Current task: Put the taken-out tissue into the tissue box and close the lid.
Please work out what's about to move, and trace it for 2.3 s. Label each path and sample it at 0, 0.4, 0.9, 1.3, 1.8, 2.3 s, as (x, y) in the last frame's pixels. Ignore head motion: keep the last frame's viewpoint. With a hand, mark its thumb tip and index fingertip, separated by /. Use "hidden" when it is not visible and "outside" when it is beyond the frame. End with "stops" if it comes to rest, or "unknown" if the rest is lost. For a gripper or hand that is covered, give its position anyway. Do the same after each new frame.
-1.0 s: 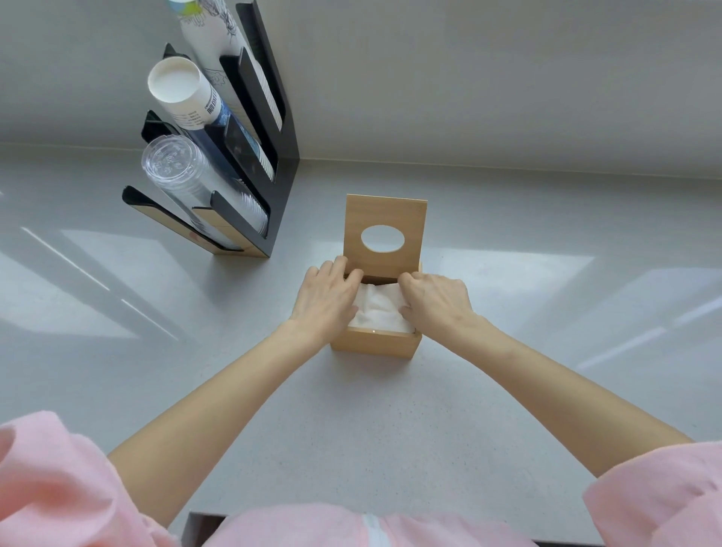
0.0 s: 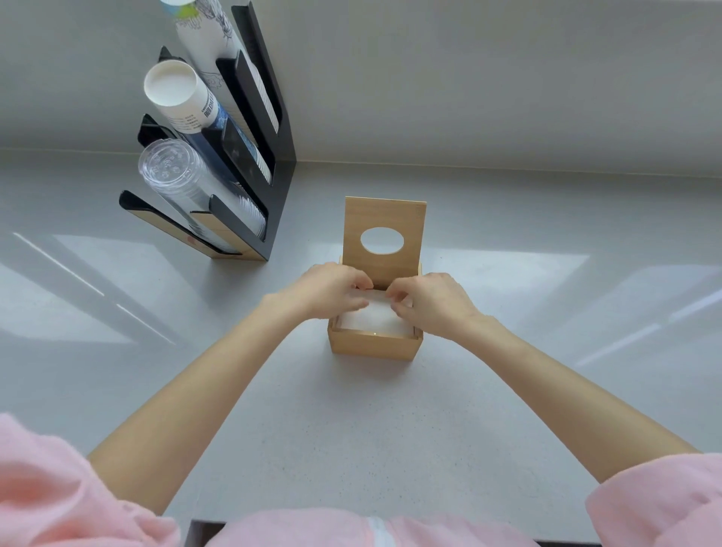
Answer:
wooden tissue box lid with oval hole: (382, 239) (383, 242) (382, 243) (383, 241) (381, 271) (380, 285)
left hand: (364, 294)/(368, 283) (354, 230)/(343, 215) (353, 213)/(348, 201) (350, 213)/(345, 209) (344, 287)/(345, 283) (344, 326)/(353, 313)
right hand: (401, 292)/(387, 291) (420, 219)/(424, 197) (420, 220)/(414, 208) (421, 224)/(418, 218) (420, 291)/(406, 278) (414, 324)/(403, 302)

